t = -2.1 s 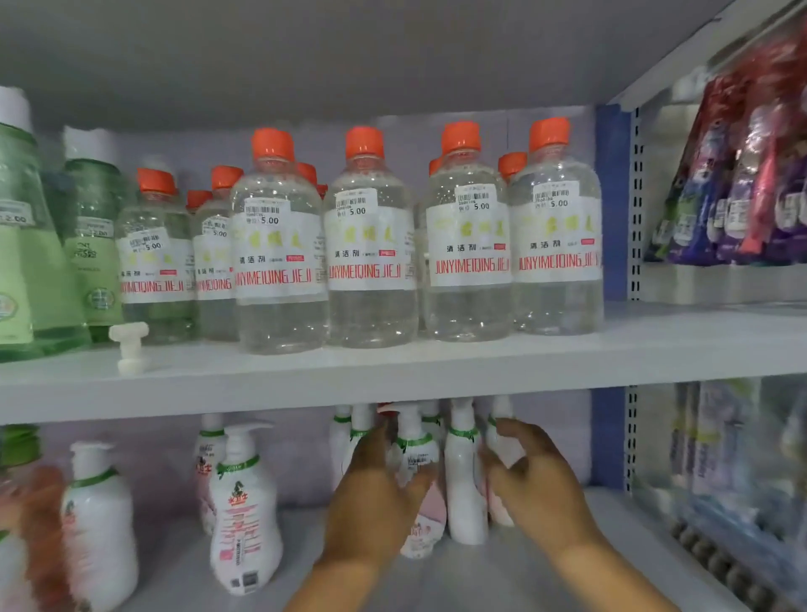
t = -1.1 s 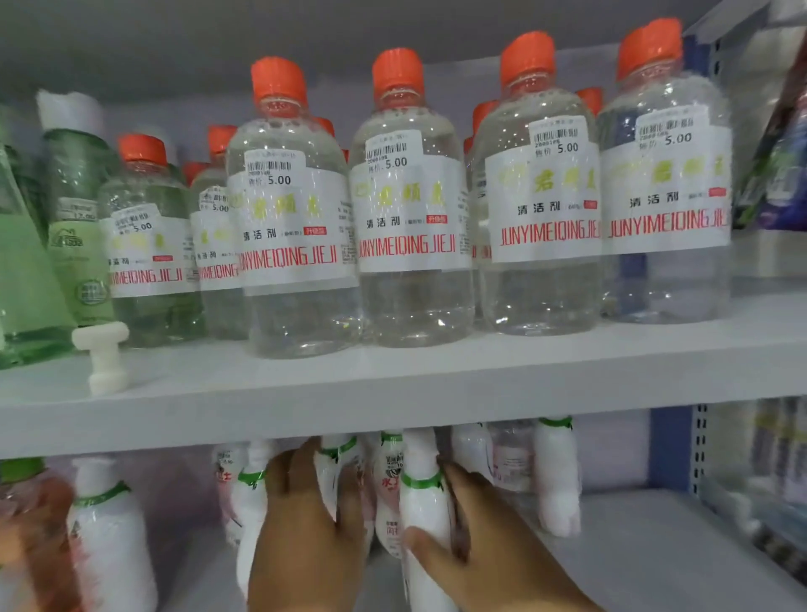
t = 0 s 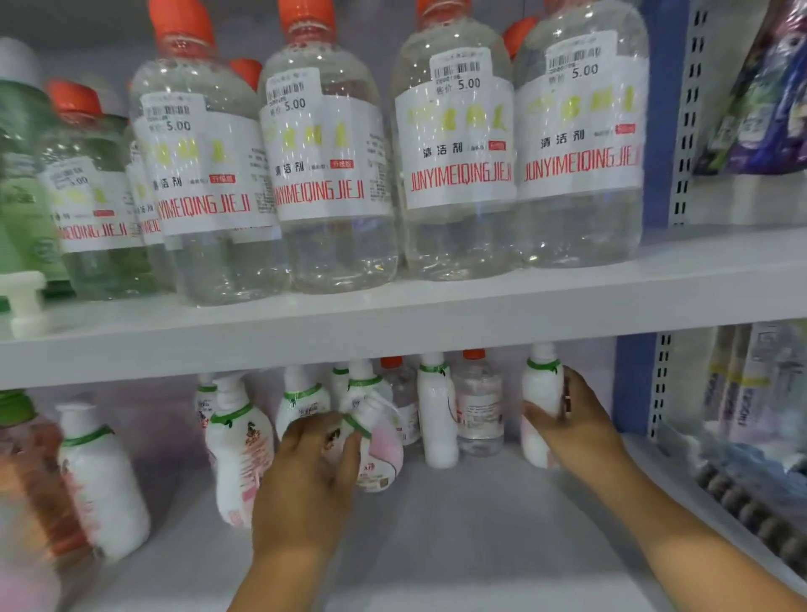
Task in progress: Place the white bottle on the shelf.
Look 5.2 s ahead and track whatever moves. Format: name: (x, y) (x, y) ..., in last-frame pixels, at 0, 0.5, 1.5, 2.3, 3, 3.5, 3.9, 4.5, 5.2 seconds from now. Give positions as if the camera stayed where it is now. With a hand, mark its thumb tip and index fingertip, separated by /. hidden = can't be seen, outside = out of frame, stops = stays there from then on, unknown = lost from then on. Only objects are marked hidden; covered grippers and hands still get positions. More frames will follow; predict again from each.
white pump bottle with green collar: (347, 442) (229, 557) (145, 587) stops
white pump bottle with green collar: (375, 429) (375, 429) (298, 453) (288, 450) stops
clear bottle with orange cap: (401, 404) (401, 404) (401, 404) (397, 411) (318, 530) (326, 531) (309, 554) hidden outside
clear bottle with orange cap: (478, 404) (478, 404) (478, 404) (494, 431) (419, 523) (418, 527) (409, 547) hidden outside
left hand: (351, 439)/(341, 419) (263, 507)/(273, 498) (318, 432)/(245, 401) (396, 363)/(380, 376) (332, 500)/(308, 443) (343, 598)/(305, 509) outside/(291, 544) unknown
right hand: (521, 404)/(538, 374) (520, 404)/(537, 373) (496, 389)/(504, 357) (479, 413)/(493, 380) (412, 540)/(424, 455) (377, 592)/(400, 507) (374, 594)/(403, 519) unknown

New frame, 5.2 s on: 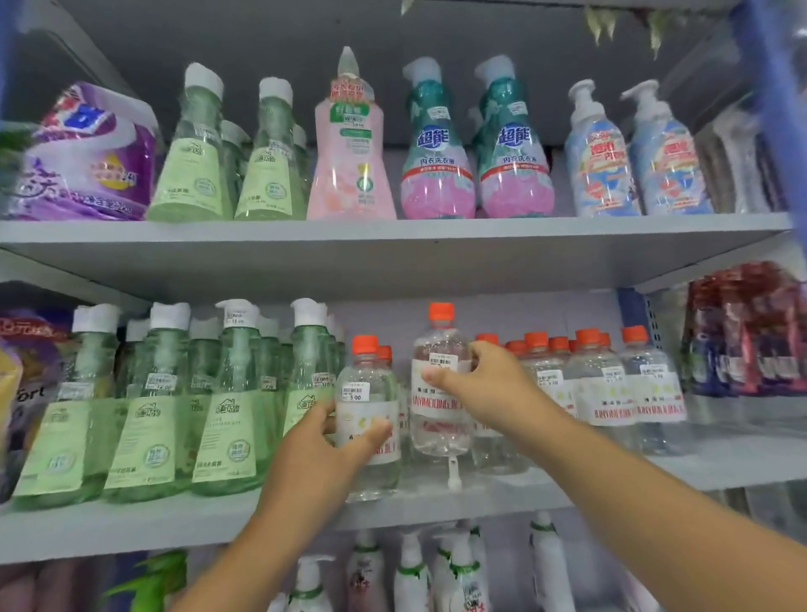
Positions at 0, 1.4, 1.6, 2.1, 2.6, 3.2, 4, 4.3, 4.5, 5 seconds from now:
white pump bottle with green collar: outside outside outside outside outside outside (737, 582) (740, 580) (749, 582) (754, 578)
white pump bottle with green collar: (463, 580) (463, 580) (463, 580) (463, 580) (469, 609) outside (799, 603) stops
clear bottle with orange cap: (368, 419) (382, 410) (381, 409) (382, 397) (382, 397) hidden hidden hidden hidden hidden
clear bottle with orange cap: (441, 381) (442, 409) (442, 409) (441, 402) (441, 402) (441, 402) hidden hidden hidden hidden
left hand: (389, 420)/(362, 400) (411, 418)/(376, 407) (405, 416)/(367, 391) outside outside outside (717, 577)/(722, 587) (725, 592)/(729, 590) (736, 597)/(741, 590) (745, 597)/(749, 585)
right hand: (423, 368)/(440, 363) (433, 345)/(425, 337) (426, 368)/(428, 342) (516, 606)/(506, 609) outside outside outside outside/(804, 607) outside outside

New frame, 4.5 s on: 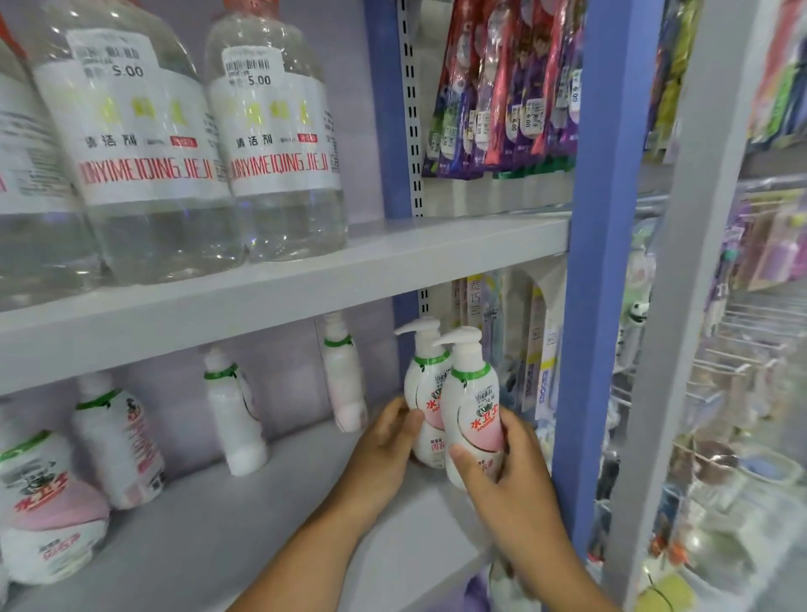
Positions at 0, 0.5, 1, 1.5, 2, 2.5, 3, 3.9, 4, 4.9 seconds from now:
white pump bottle with green collar: (429, 396) (431, 394) (429, 368) stops
white pump bottle with green collar: (232, 411) (232, 411) (232, 411) (240, 422) (300, 436) (338, 437) (363, 424) (363, 408) stops
white pump bottle with green collar: (343, 375) (343, 375) (343, 375) (329, 396) (393, 470) (405, 459) (407, 448) (408, 445) (409, 445) (398, 445)
left hand: (419, 409)/(430, 398) (426, 408)/(437, 392) (241, 408)/(179, 413) (256, 443)/(231, 415) (308, 474)/(309, 439) (334, 468)/(337, 430) (362, 461)/(366, 426) (370, 454)/(346, 436) (417, 492)/(379, 456) (398, 495)/(383, 462)
right hand: (453, 453)/(478, 408) (446, 455)/(480, 408) (357, 475)/(361, 429) (314, 416)/(334, 392) (393, 527)/(404, 444) (376, 525)/(429, 452) (384, 514)/(429, 445) (455, 462)/(501, 398) (457, 459)/(494, 400) (455, 463)/(482, 407)

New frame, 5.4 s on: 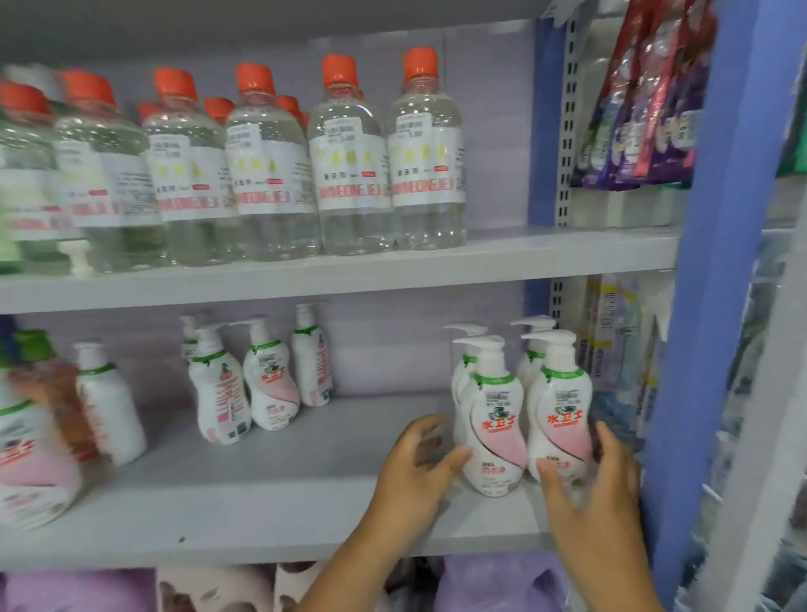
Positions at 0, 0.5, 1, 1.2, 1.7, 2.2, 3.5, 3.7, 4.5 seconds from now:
white pump bottle with green collar: (218, 386) (218, 386) (178, 387) (193, 400) (300, 415) (385, 404) (407, 393) (405, 392) (402, 379)
white pump bottle with green collar: (270, 376) (270, 376) (265, 373) (274, 387) (379, 436) (423, 433) (427, 424) stops
left hand: (467, 450)/(451, 421) (201, 396)/(168, 375) (200, 424)/(190, 390) (201, 433)/(195, 385) (317, 444)/(294, 401) (383, 440)/(382, 410) (395, 430)/(406, 412) (396, 428)/(406, 412) (298, 411)/(287, 401)
right hand: (536, 461)/(592, 428) (325, 445)/(322, 425) (240, 388)/(262, 373) (251, 401)/(262, 397) (327, 466)/(385, 424) (380, 475)/(436, 436) (391, 456)/(441, 433) (387, 456)/(440, 431) (404, 471)/(424, 446)

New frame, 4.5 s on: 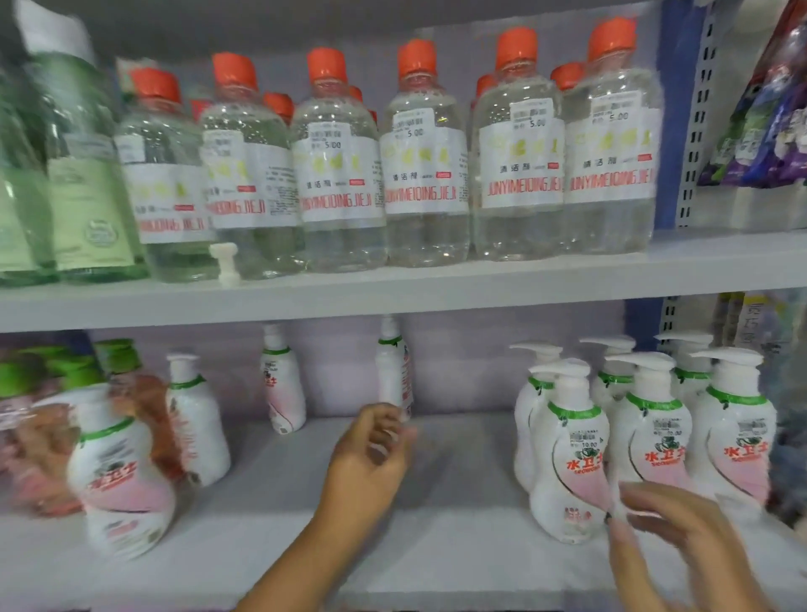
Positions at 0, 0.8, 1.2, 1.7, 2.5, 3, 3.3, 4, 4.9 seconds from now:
white pump bottle with green collar: (282, 381) (297, 387) (344, 415) (419, 435) (459, 416) (461, 411) (468, 391) stops
white pump bottle with green collar: (392, 366) (379, 381) (419, 456) (451, 466) (488, 454) stops
white pump bottle with green collar: (195, 421) (195, 421) (195, 421) (195, 421) (195, 421) (195, 421) (195, 421) (208, 412) (408, 479)
white pump bottle with green collar: (117, 474) (117, 474) (117, 474) (117, 474) (117, 474) (117, 474) (117, 474) (129, 472) (397, 425)
left hand: (412, 432)/(403, 421) (322, 419)/(300, 408) (353, 462)/(347, 425) (410, 478)/(418, 441) (455, 458)/(470, 434) (459, 456)/(470, 428) (385, 450)/(389, 421) (129, 517)/(103, 470) (389, 457)/(395, 424)
right hand: (604, 518)/(609, 485) (366, 403)/(378, 388) (391, 484)/(420, 443) (402, 529)/(479, 457) (455, 508)/(512, 453) (452, 494)/(513, 454) (444, 537)/(480, 485) (154, 450)/(190, 421) (346, 528)/(421, 441)

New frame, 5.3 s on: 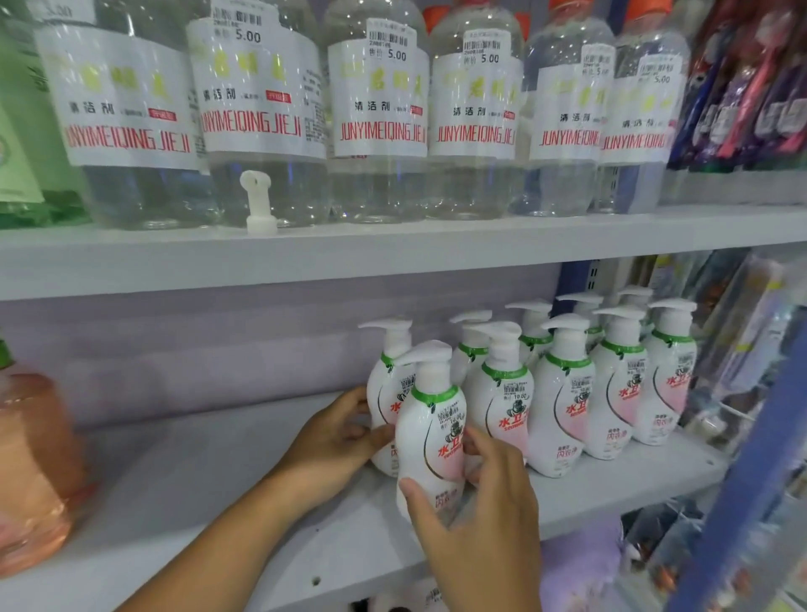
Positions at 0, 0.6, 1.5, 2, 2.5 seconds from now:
white pump bottle with green collar: (431, 435) (435, 426) (444, 434) (450, 431) (459, 431)
white pump bottle with green collar: (392, 397) (400, 393) (433, 355) stops
left hand: (397, 428)/(395, 392) (401, 436)/(402, 405) (434, 487)/(412, 463) (452, 470)/(399, 442) (464, 464)/(413, 440)
right hand: (397, 494)/(456, 421) (397, 489)/(459, 445) (656, 408)/(672, 374) (648, 412)/(676, 382) (661, 410)/(685, 379)

